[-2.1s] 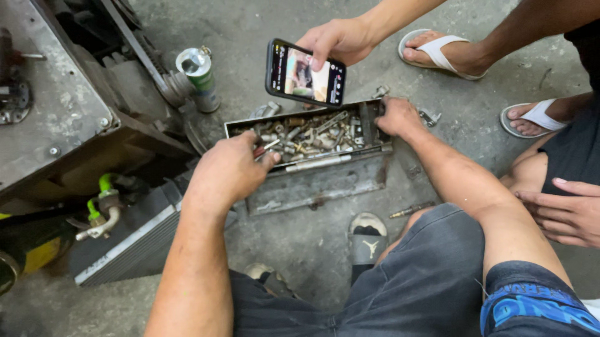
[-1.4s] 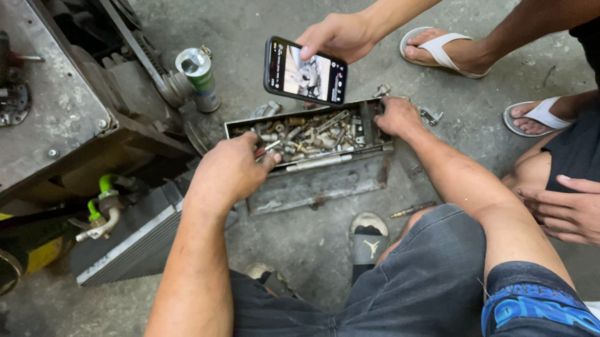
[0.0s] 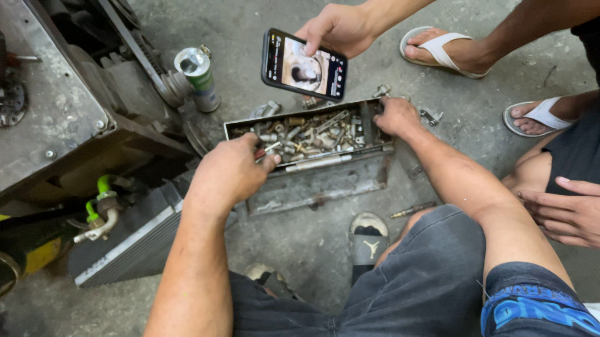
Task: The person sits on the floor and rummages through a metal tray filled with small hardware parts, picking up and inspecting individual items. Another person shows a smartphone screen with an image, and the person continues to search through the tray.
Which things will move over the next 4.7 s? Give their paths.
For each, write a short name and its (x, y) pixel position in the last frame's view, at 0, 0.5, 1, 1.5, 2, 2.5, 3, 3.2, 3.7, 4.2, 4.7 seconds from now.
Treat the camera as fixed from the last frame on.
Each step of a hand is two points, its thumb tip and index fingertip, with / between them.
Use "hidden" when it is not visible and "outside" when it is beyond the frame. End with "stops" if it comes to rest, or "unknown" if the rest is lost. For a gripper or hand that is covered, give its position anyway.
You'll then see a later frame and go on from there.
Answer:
red-handled small screwdriver: (263, 151) (263, 152) (263, 151) (268, 148) (262, 154) (271, 153) (284, 150) (283, 151) (276, 147) (256, 153) (266, 132)
small shiny metal cap fitting: (414, 171) (414, 171) (414, 171) (414, 171) (414, 171) (413, 174) (409, 143) stops
left hand: (277, 160)/(256, 153) (277, 160)/(256, 153) (277, 159)/(256, 155) (281, 157)/(260, 150) (276, 162)/(254, 157) (282, 164)/(262, 157) (294, 160)/(276, 155) (293, 160)/(273, 156) (288, 158)/(269, 150) (264, 163)/(246, 159) (269, 144)/(255, 139)
right hand: (377, 119)/(382, 104) (376, 119)/(381, 104) (379, 113)/(382, 109) (402, 93)/(392, 109) (427, 121)/(431, 127) (409, 172)/(419, 177) (409, 138)/(415, 138) (408, 120)/(417, 123) (394, 104)/(404, 102) (360, 127)/(364, 126) (391, 76)/(392, 74)

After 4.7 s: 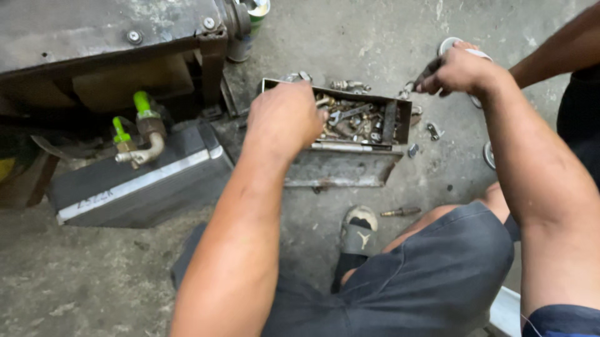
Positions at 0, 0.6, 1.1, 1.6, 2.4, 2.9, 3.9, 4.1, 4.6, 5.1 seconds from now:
red-handled small screwdriver: (319, 104) hidden hidden hidden (338, 124) (312, 101) (282, 105) (288, 103) stops
left hand: (320, 116)/(302, 108) (321, 121)/(316, 114) (335, 137)/(327, 132) (332, 127)/(322, 120) (339, 133)/(319, 122) (321, 113)/(294, 99) (294, 115)/(273, 106) (300, 114)/(278, 106) (297, 112)/(277, 103) (302, 115)/(279, 106)
right hand: (423, 88)/(421, 86) (381, 115)/(385, 113) (366, 126)/(371, 126) (364, 112)/(367, 114) (370, 113)/(369, 121) (294, 129)/(284, 121) (312, 135)/(300, 130) (309, 123)/(311, 120) (279, 119)/(273, 114) (281, 128)/(269, 120)

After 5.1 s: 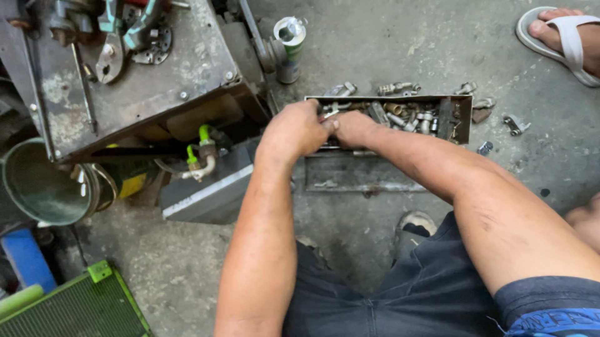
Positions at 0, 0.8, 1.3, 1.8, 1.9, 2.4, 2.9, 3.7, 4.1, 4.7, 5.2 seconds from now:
red-handled small screwdriver: (325, 115) (338, 108) (322, 113) (316, 114) (319, 115) (319, 113) (329, 111) (336, 106) (334, 109) (328, 108) (334, 104)
left hand: (337, 126)/(318, 119) (347, 119)/(331, 116) (334, 121)/(316, 118) (328, 124)/(310, 120) (330, 123)/(312, 119) (331, 121)/(314, 119) (339, 121)/(322, 118) (346, 115)/(327, 113) (345, 117)/(326, 116) (342, 117)/(322, 115) (345, 114)/(327, 112)
right hand: (334, 136)/(323, 129) (380, 140)/(378, 134) (334, 134)/(336, 131) (343, 129)/(344, 128) (348, 126)/(350, 129) (364, 116)/(366, 122) (361, 126)/(358, 120) (390, 124)/(394, 122) (371, 132)/(373, 131) (369, 140)/(363, 125) (361, 125)/(355, 110)

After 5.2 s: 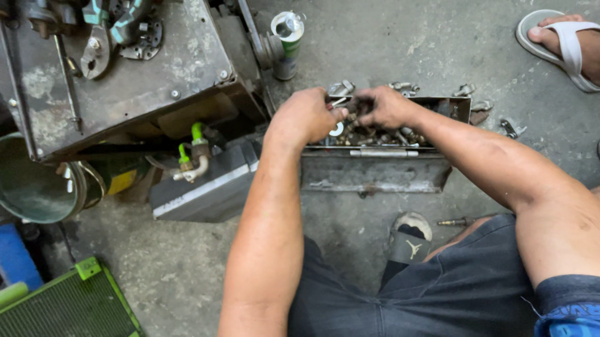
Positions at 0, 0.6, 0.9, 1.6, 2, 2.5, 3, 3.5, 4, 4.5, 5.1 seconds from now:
red-handled small screwdriver: (333, 104) (330, 107) (321, 109) (324, 108) (317, 113) (320, 117) (307, 122) (306, 123) (306, 122) (311, 120) (330, 110)
left hand: (343, 115)/(325, 112) (341, 117)/(321, 114) (334, 118)/(316, 115) (338, 117)/(317, 115) (331, 121)/(311, 117) (333, 125)/(312, 119) (318, 132)/(301, 127) (317, 130)/(299, 126) (318, 131)/(300, 125) (323, 128)/(305, 122) (341, 119)/(322, 116)
right hand: (359, 124)/(353, 109) (368, 126)/(367, 122) (363, 129)/(358, 113) (385, 135)/(376, 126) (348, 138)/(344, 136) (337, 140)/(332, 134) (335, 136)/(329, 138) (339, 139)/(333, 140) (343, 140)/(340, 139) (349, 137)/(349, 135) (360, 122)/(352, 121)

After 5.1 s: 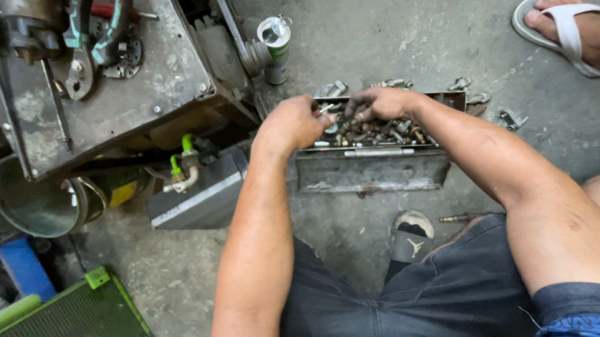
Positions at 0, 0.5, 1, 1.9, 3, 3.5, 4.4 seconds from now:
red-handled small screwdriver: (321, 111) (326, 108) (346, 83) (379, 88) (411, 101) (405, 91) (396, 76)
round-topped metal valve: hidden hidden hidden (400, 92) (311, 58) (325, 63) (362, 64)
left hand: (332, 120)/(314, 118) (337, 118)/(318, 115) (356, 95)/(346, 75) (398, 113)/(407, 87) (321, 70)/(320, 61) (334, 71)/(331, 47) (365, 66)/(373, 46)
right hand: (355, 121)/(347, 120) (366, 115)/(360, 112) (354, 83)/(345, 77) (436, 89)/(435, 64) (416, 57)/(395, 53) (391, 85)/(373, 49) (403, 98)/(390, 67)

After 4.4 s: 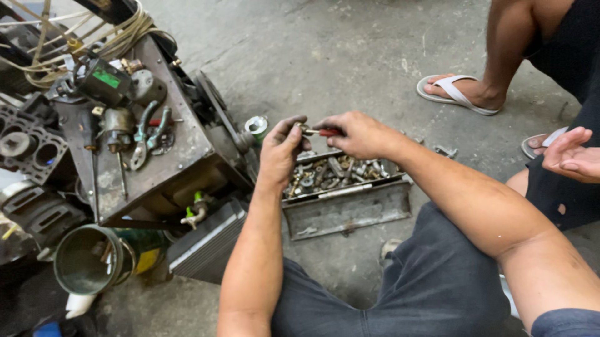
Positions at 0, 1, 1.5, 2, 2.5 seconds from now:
left hand: (299, 129)/(304, 119) (307, 135)/(306, 132) (307, 136)/(307, 144) (312, 140)/(310, 142) (326, 151)/(324, 145)
right hand: (330, 143)/(317, 128) (329, 140)/(324, 129) (328, 148)/(321, 139) (330, 152)/(330, 146) (332, 152)/(335, 150)

